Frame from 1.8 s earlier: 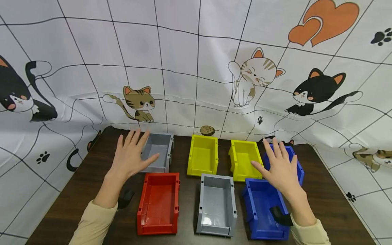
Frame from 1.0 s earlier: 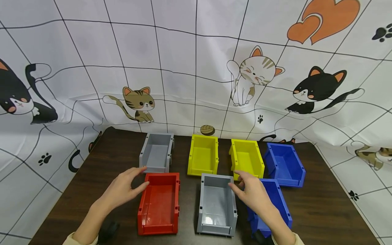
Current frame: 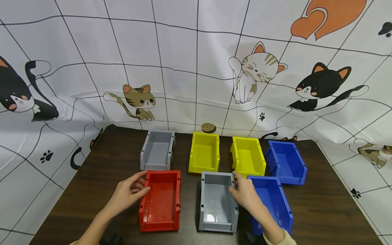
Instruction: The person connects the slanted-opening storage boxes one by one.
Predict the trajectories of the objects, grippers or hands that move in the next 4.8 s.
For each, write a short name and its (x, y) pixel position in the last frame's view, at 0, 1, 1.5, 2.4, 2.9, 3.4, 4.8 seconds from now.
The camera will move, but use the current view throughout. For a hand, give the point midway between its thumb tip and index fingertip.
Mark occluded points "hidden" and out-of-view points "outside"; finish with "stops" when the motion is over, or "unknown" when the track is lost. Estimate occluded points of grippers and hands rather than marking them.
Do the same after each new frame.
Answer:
gray storage box: (218, 201) (202, 193) (201, 192) (199, 193) (198, 193) (198, 193) (196, 196)
right hand: (229, 179) (212, 169) (211, 168) (209, 170) (208, 169) (207, 166) (172, 187)

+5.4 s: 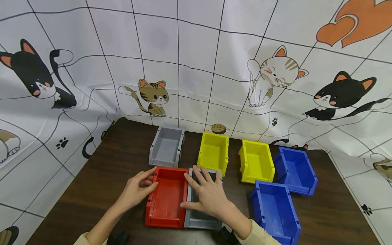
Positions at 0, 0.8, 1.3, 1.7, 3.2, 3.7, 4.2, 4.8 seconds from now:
blue storage box: (276, 212) (276, 212) (276, 212) (276, 212) (276, 212) (276, 212) (272, 207) (255, 200)
right hand: (180, 188) (181, 185) (220, 162) (243, 163) (285, 193) (285, 194) (280, 188) (264, 179)

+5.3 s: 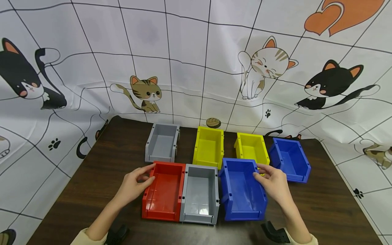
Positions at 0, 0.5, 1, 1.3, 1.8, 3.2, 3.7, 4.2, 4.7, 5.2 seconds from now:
blue storage box: (243, 189) (242, 190) (241, 191) (241, 191) (241, 191) hidden (236, 196) stops
right hand: (252, 169) (251, 171) (250, 173) (251, 173) (241, 166) unknown

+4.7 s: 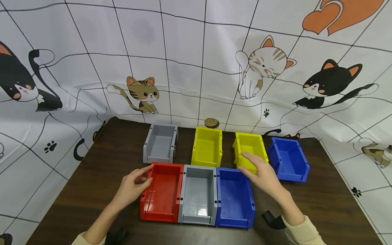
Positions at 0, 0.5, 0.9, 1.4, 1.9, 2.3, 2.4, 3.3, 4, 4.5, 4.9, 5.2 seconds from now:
blue storage box: (288, 159) (288, 159) (288, 159) (288, 159) (288, 159) (288, 159) (288, 159) (295, 166) (297, 177) (292, 184) (287, 189) (282, 193)
right hand: (238, 160) (272, 148) (288, 146) (296, 146) (297, 149) (298, 150) (298, 151) (307, 158) (309, 166) (303, 169) (297, 172) (292, 175)

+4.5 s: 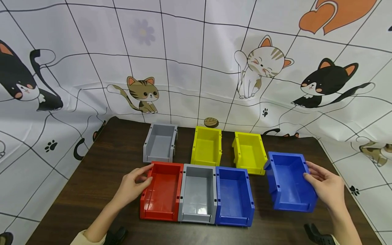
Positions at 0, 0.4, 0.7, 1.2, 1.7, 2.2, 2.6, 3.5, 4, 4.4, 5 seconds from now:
blue storage box: (291, 182) (286, 187) (281, 190) (276, 192) (274, 193) (274, 193) (274, 193) (273, 194) stops
right hand: (302, 167) (296, 170) (291, 173) (285, 175) (284, 176) (267, 173) (252, 177) stops

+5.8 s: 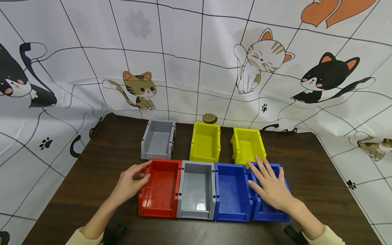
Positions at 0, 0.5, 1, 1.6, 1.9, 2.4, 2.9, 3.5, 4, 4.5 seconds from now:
red storage box: (161, 188) (161, 188) (160, 188) (155, 187) (149, 185) (141, 181) stops
gray storage box: (197, 189) (197, 189) (197, 189) (192, 189) (184, 186) (176, 183) stops
blue storage box: (233, 191) (233, 191) (233, 191) (228, 190) (220, 188) (212, 187) stops
blue storage box: (270, 192) (267, 194) (268, 194) (262, 192) (255, 189) (247, 189) stops
yellow storage box: (248, 146) (248, 146) (248, 146) (248, 146) (248, 146) (249, 147) (252, 148) (275, 148) (287, 159) (292, 176)
left hand: (149, 169) (149, 169) (149, 169) (143, 167) (136, 165) (131, 160) stops
right hand: (245, 171) (242, 175) (245, 172) (264, 149) (261, 147) (258, 146) (262, 145) (286, 146) (299, 157) (304, 172)

